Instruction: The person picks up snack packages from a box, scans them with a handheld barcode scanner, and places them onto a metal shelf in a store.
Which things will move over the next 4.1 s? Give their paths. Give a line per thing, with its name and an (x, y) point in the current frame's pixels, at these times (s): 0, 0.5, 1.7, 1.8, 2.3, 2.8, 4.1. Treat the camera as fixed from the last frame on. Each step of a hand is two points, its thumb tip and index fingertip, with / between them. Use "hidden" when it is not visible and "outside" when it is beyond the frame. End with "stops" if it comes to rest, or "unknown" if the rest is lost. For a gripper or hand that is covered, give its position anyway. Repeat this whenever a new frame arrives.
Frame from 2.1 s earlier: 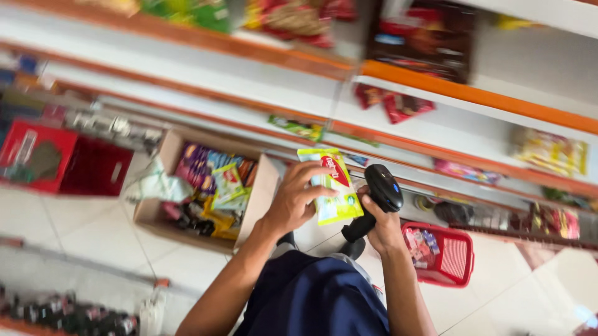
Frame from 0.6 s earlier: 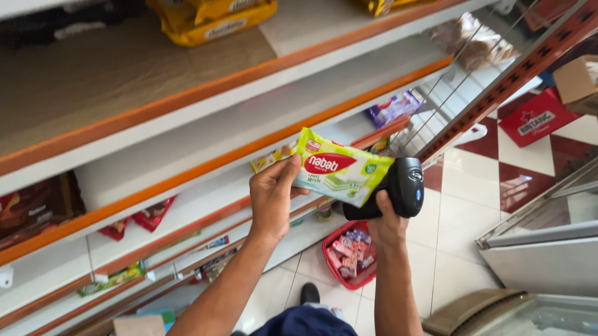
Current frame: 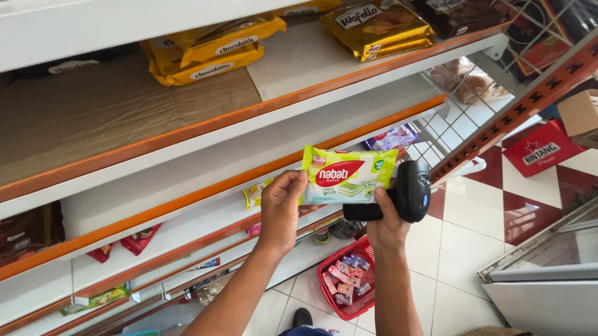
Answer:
black handheld barcode scanner: (410, 191) (444, 157) (442, 103) (440, 104) (421, 140) (260, 225) (121, 330)
green Nabati wafer pack: (348, 176) (386, 138) (421, 85) (420, 85) (426, 67) stops
left hand: (304, 176)/(314, 182) (356, 163)/(358, 157) (404, 138)/(405, 100) (404, 139)/(402, 101) (389, 152)/(397, 134) (239, 251)/(240, 250) (143, 310)/(150, 311)
right hand: (377, 191)/(389, 182) (413, 153)/(424, 151) (422, 108)/(448, 98) (420, 109)/(448, 95) (396, 139)/(399, 129) (247, 241)/(243, 227) outside

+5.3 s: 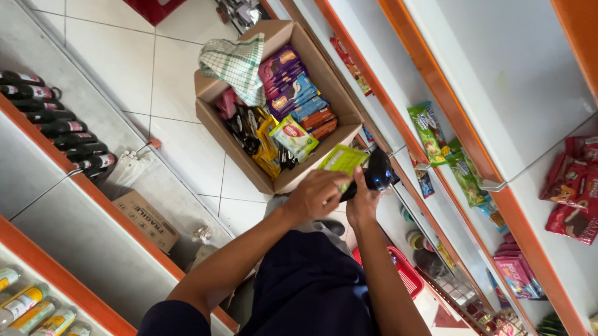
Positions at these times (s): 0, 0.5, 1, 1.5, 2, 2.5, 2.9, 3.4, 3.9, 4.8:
black handheld barcode scanner: (376, 172) (404, 187) (392, 211) (397, 232) (480, 299) outside outside outside outside outside
green Nabati wafer pack: (341, 166) (360, 181) (350, 149) (371, 161) (448, 289) outside outside outside outside outside
left hand: (339, 191)/(337, 191) (351, 187)/(350, 163) (354, 165)/(352, 150) (373, 179)/(371, 160) (452, 303)/(473, 299) outside outside outside outside outside
right hand: (358, 170)/(360, 168) (371, 190)/(385, 185) (372, 214)/(372, 204) (375, 235)/(371, 231) (467, 297)/(470, 271) outside outside outside outside outside

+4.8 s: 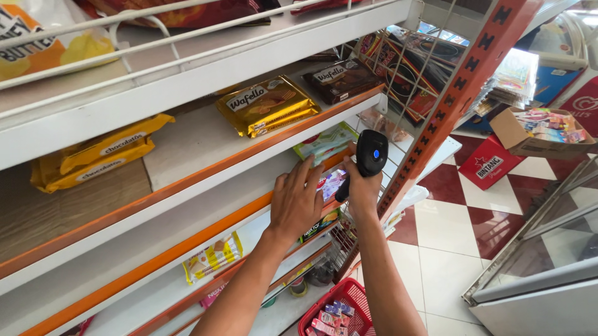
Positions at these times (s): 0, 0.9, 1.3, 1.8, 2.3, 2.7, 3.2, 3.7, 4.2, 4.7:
black handheld barcode scanner: (370, 154) outside outside outside outside outside outside outside outside outside
left hand: (320, 193)/(319, 166) outside outside outside outside outside outside outside outside outside
right hand: (345, 160)/(352, 148) outside outside outside outside outside outside outside outside outside

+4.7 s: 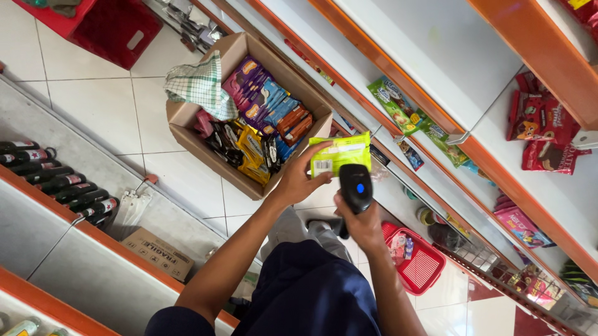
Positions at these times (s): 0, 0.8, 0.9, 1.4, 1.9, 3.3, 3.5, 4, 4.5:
black handheld barcode scanner: (355, 188) (407, 212) (428, 218) (547, 314) outside outside outside outside outside
green Nabati wafer pack: (339, 154) (402, 185) (419, 196) (560, 320) outside outside outside outside outside
left hand: (331, 176)/(332, 145) (364, 181)/(372, 159) (377, 192)/(379, 160) (494, 319)/(509, 319) outside outside outside outside outside
right hand: (337, 199)/(340, 198) (382, 212)/(382, 205) (409, 214)/(409, 205) (535, 304)/(546, 289) outside outside outside outside outside

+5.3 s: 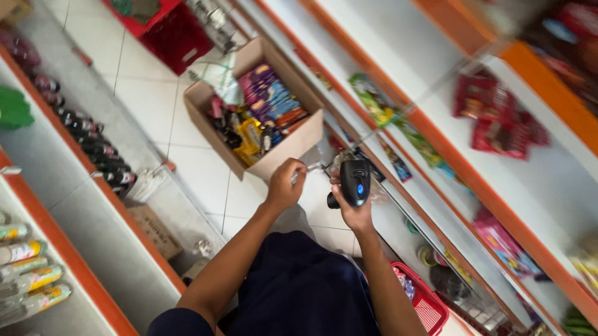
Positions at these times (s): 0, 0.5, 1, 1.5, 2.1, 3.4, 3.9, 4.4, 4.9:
black handheld barcode scanner: (354, 182) (290, 146) (287, 144) (294, 138) (304, 119) (321, 129) (418, 136) (495, 204) (532, 249)
black Chocolatos wafer packs: (266, 138) (266, 138) (266, 138) (271, 135) (274, 126) (286, 98) (359, 114) (430, 153) (472, 182)
left hand: (304, 170)/(304, 169) (265, 147)/(262, 139) (283, 147)/(286, 137) (268, 146)/(265, 138) (274, 140)/(278, 125) (287, 112)/(289, 83) (341, 130)/(359, 119) (394, 171)/(421, 131) (447, 167)/(471, 147)
right hand: (334, 187)/(338, 174) (277, 154)/(284, 154) (274, 151)/(278, 149) (279, 143)/(285, 143) (284, 126)/(293, 123) (308, 144)/(321, 142) (390, 140)/(402, 128) (443, 191)/(480, 178) (486, 224)/(525, 219)

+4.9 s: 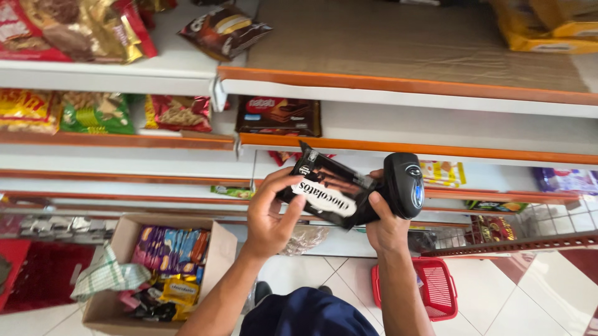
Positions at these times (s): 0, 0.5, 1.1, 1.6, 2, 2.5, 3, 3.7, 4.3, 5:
black handheld barcode scanner: (402, 186) (431, 196) (564, 186) (567, 151) (562, 143) (519, 141) (503, 145) (301, 221) (234, 276) (240, 271)
black Chocolatos wafer packs: (329, 189) (376, 175) (462, 153) (496, 101) (485, 95) (479, 81) (479, 81) hidden hidden hidden
left hand: (304, 199)/(302, 178) (377, 208)/(347, 159) (440, 161)/(407, 119) (484, 141)/(469, 95) (451, 111)/(434, 104) (435, 113)/(440, 84) (446, 140)/(447, 99) (270, 240)/(268, 238) (220, 270)/(212, 264) (228, 260)/(215, 248)
right hand: (368, 197)/(383, 172) (396, 204)/(410, 176) (503, 178)/(522, 165) (517, 146)/(541, 124) (508, 144)/(517, 132) (490, 150)/(534, 115) (470, 151)/(513, 116) (290, 239)/(291, 230) (229, 296)/(239, 283) (231, 289)/(244, 282)

